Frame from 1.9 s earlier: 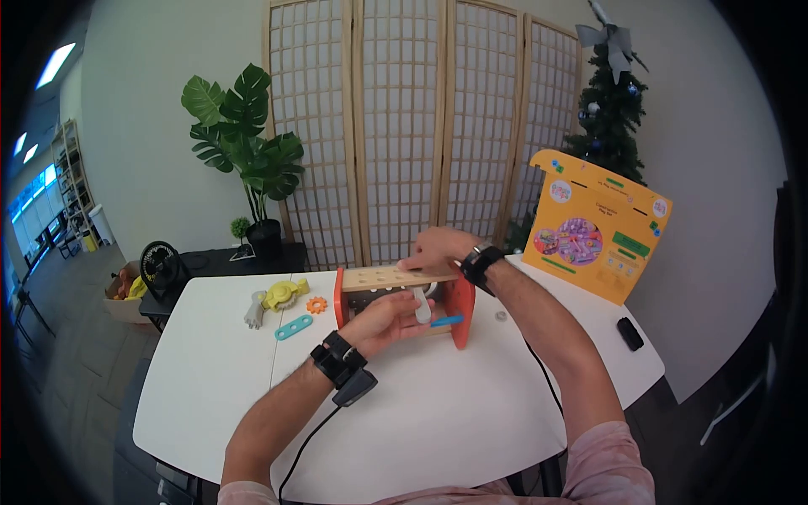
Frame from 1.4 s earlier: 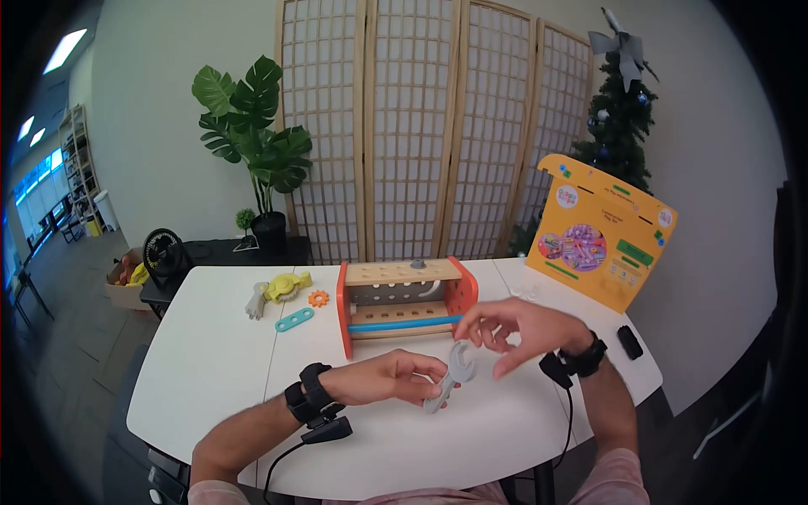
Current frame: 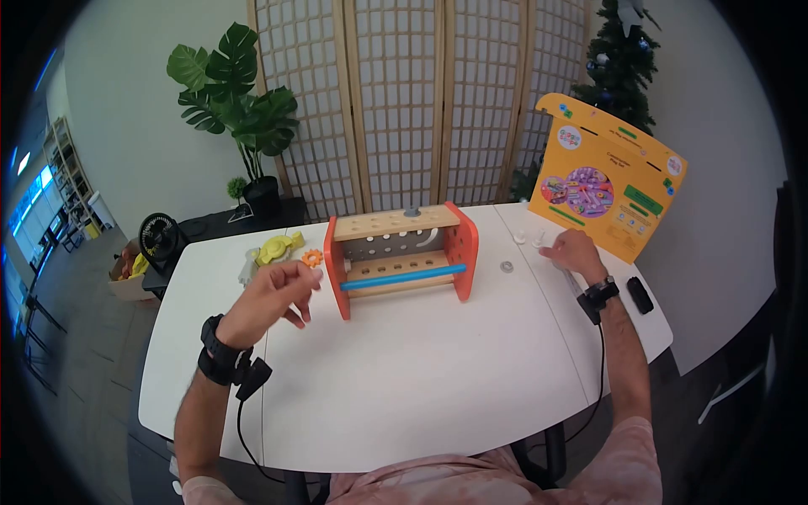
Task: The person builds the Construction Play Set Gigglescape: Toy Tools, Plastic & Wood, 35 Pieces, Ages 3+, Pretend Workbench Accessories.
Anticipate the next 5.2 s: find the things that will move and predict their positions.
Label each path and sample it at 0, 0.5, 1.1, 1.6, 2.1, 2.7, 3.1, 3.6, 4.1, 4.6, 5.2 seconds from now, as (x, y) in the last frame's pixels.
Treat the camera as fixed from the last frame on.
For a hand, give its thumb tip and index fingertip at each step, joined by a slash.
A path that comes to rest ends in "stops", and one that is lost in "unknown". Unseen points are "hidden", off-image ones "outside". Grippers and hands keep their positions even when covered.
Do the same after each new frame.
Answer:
orange toy gear: (312, 258) (312, 258) (312, 258) (312, 258) (312, 258) (312, 258) (312, 258) (306, 255) (341, 271) (383, 281) (379, 282)
white toy bolt: (538, 240) (538, 240) (538, 240) (538, 240) (538, 240) (543, 227) (516, 224) (473, 272) (407, 300) (385, 293) (380, 287)
left hand: (317, 270)/(320, 286) (332, 234)/(343, 251) (343, 304)/(333, 242) (345, 312)/(333, 254) (292, 287)/(282, 251) (270, 272)/(261, 249) (305, 261)/(299, 251) (305, 260)/(301, 247) (327, 266)/(324, 250) (372, 284)/(373, 271) (376, 310)/(370, 255)
right hand: (545, 253)/(561, 252) (469, 210)/(460, 245) (469, 276)/(458, 244) (465, 292)/(457, 250) (548, 228)/(551, 215) (539, 225)/(540, 223) (511, 229)/(512, 226) (482, 284)/(476, 265) (423, 317)/(413, 303) (391, 314)/(386, 302) (379, 298)/(379, 291)

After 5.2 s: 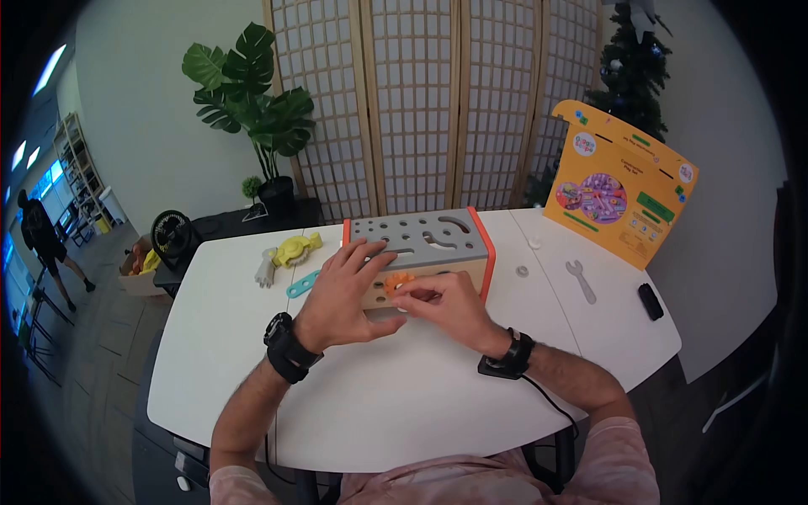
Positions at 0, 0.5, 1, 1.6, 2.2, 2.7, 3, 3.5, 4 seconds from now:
white toy bolt: (534, 244) (534, 244) (534, 244) (528, 224) (521, 203) (467, 235) stops
left hand: (396, 311)/(391, 257) (406, 305)/(386, 255) (402, 314)/(390, 248) (373, 304)/(368, 243) (366, 282)/(365, 240) (365, 281)/(364, 243) unknown
right hand: (399, 300)/(399, 292) (429, 257)/(438, 259) (431, 300)/(429, 295) (541, 232)/(531, 223) (524, 210)/(521, 199) (466, 243)/(469, 229) (469, 243)/(474, 231) (467, 236)/(468, 227) (465, 249)/(484, 233)

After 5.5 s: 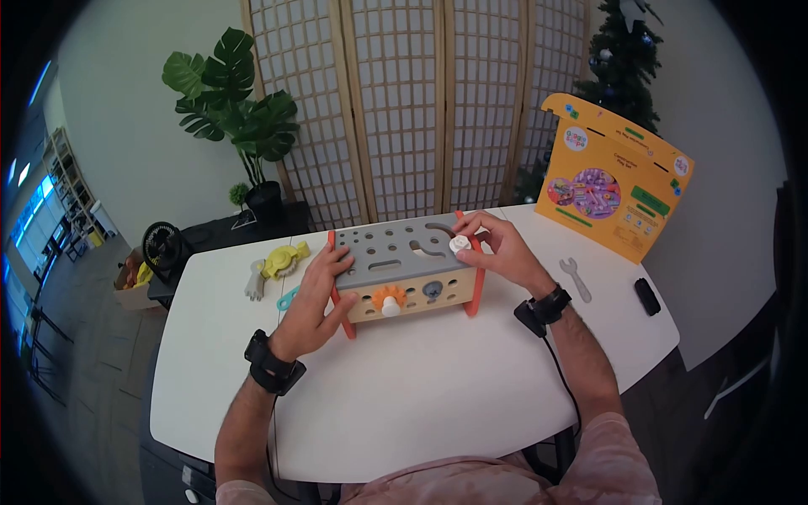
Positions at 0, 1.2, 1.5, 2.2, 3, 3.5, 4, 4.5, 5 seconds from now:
orange toy gear: (389, 298) (389, 298) (389, 298) (389, 298) (389, 298) (389, 298) (417, 289) (432, 282) (429, 283)
white toy bolt: (390, 307) (390, 307) (390, 307) (390, 307) (390, 307) (390, 307) (426, 291) (441, 280) (439, 277)
white toy bolt: (460, 245) (459, 244) (459, 244) (459, 244) (459, 244) (459, 244) (455, 218) (448, 207) (445, 205)
yellow and gray toy circular saw: (278, 264) (278, 264) (276, 265) (277, 192) (334, 215) (336, 218) (358, 222) (381, 225) (378, 223)
left hand: (354, 296)/(351, 257) (268, 274)/(247, 253) (261, 285)/(248, 285) (306, 220)/(308, 209) (345, 236)/(344, 223) (346, 238)/(347, 230) (358, 254)/(343, 253) (393, 298)/(349, 265) (389, 299)/(351, 258)
right hand: (460, 253)/(461, 239) (448, 286)/(442, 229) (448, 286)/(443, 231) (449, 287)/(444, 232) (450, 285)/(444, 231) (455, 287)/(446, 225) (458, 254)/(452, 198) (455, 233)/(451, 205) (456, 234)/(451, 213)

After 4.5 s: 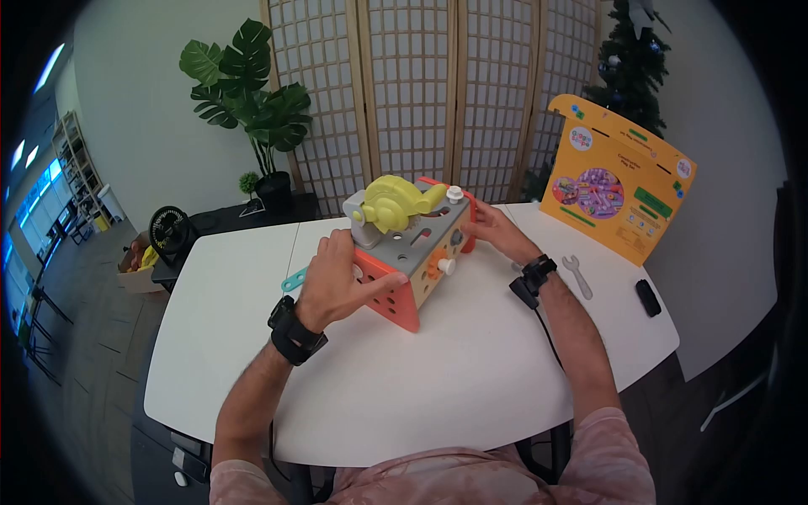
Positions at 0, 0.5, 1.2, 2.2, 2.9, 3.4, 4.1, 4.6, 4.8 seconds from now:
teal three-hole strip: (295, 280) (295, 280) (295, 280) (302, 266) (373, 250) (398, 254) stops
small gray toy nut: (516, 266) (516, 266) (516, 266) (518, 266) (492, 252) (458, 234) hidden hidden hidden
left hand: (398, 279)/(357, 246) (394, 279)/(358, 239) (296, 265)/(291, 245) (292, 279)/(282, 271) (352, 274)/(353, 250) (377, 269)/(378, 248) stops
right hand: (461, 221)/(457, 196) (462, 223)/(458, 204) (519, 264)/(514, 254) (520, 269)/(518, 260) (523, 267)/(520, 259) (463, 237)/(458, 229) (437, 266)/(429, 250) unknown

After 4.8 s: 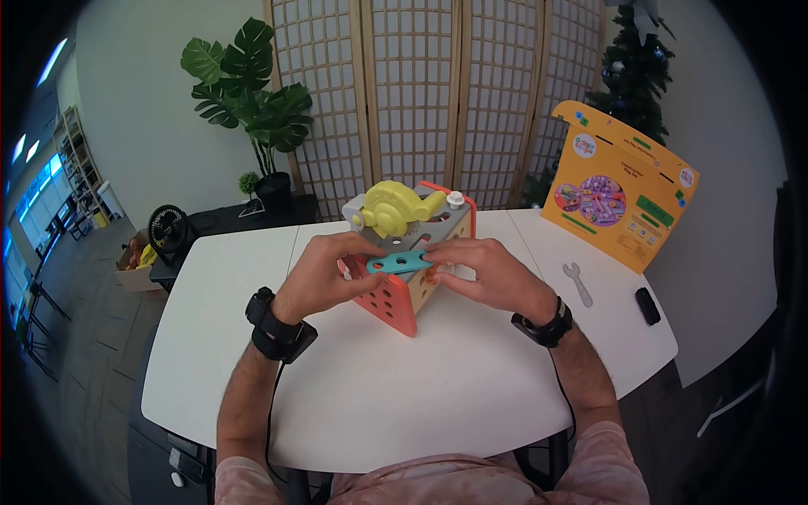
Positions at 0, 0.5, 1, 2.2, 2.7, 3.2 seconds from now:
left hand: (381, 275)/(382, 253) (382, 276)/(383, 251) (380, 275)/(382, 249) (306, 222)/(307, 219) (309, 222)/(308, 218) (298, 219)/(299, 217)
right hand: (441, 277)/(428, 257) (439, 277)/(431, 256) (445, 272)/(435, 246) (461, 313)/(457, 311) (451, 323)/(438, 312) (552, 261)/(537, 250)

